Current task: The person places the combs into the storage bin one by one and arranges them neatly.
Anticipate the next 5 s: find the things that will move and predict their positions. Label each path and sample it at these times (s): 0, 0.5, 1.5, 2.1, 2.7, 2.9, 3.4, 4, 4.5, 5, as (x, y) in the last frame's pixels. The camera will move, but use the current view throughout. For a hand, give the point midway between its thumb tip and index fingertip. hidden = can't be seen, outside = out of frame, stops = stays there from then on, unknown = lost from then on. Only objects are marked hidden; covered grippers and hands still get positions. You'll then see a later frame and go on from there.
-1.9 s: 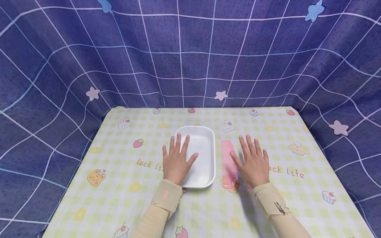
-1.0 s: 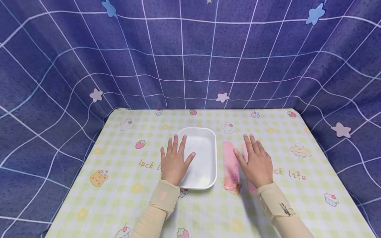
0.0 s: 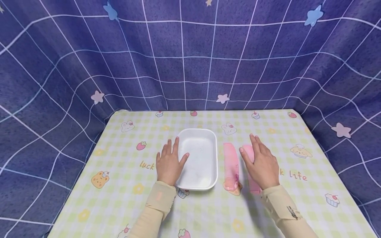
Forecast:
left hand: (179, 145) (176, 148) (174, 152) (173, 153) (172, 155) stops
right hand: (242, 142) (246, 143) (252, 144) (258, 147) (261, 148) (261, 150) (261, 153) (262, 155) stops

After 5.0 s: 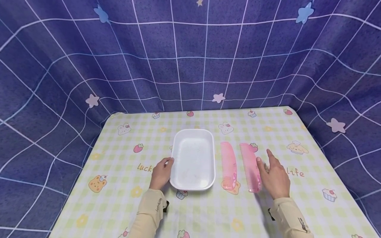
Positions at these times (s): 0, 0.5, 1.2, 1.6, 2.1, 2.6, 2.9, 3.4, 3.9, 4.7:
right hand: (260, 154) (260, 156) (256, 162) (254, 165) (253, 167) (252, 168) stops

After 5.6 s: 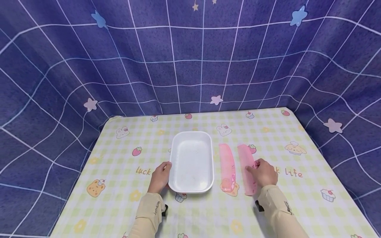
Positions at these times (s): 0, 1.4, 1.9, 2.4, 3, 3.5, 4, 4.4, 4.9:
pink plastic comb: (247, 169) (246, 169) (245, 169) (246, 165) (242, 154) (233, 148) (217, 146) (204, 150) (191, 156)
right hand: (247, 168) (245, 166) (244, 166) (245, 161) (241, 150) (232, 143) (216, 142) (202, 146) (188, 152)

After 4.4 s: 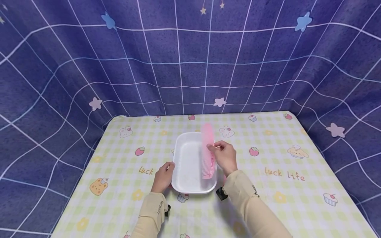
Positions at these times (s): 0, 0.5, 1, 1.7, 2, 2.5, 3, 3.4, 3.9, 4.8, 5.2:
pink plastic comb: (208, 151) (195, 156) (190, 159) (187, 163) stops
right hand: (206, 146) (192, 152) (188, 156) (185, 160) (185, 162) (184, 164) (186, 165) (186, 162) (185, 159) (195, 148) (201, 145)

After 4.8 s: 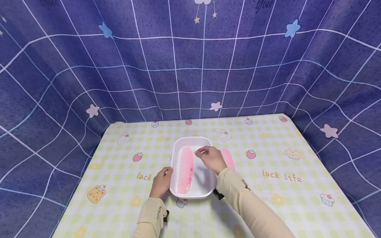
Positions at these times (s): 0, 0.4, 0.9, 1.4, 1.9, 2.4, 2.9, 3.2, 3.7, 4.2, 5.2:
right hand: (192, 152) (198, 149) (211, 146) (224, 152) (229, 161) (229, 163) (227, 164) stops

